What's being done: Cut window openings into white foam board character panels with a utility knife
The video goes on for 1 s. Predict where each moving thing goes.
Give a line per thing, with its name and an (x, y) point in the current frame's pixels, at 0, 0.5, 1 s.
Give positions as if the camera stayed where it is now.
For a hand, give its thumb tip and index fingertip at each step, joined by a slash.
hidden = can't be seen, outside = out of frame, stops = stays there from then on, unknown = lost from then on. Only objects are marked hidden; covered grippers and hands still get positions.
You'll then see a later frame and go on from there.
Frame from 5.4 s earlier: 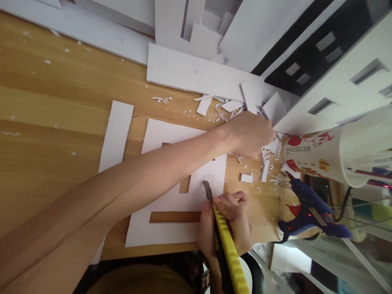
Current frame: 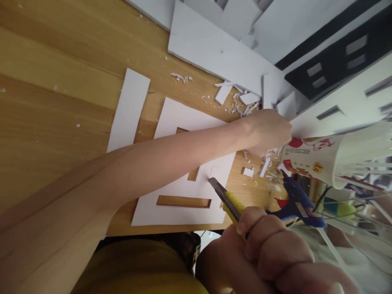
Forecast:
yellow utility knife: (236, 212) (236, 219) (241, 232)
left hand: (263, 143)/(264, 146) (248, 159)/(248, 162) (241, 162)/(237, 165)
right hand: (303, 250)/outside outside (263, 250)/outside

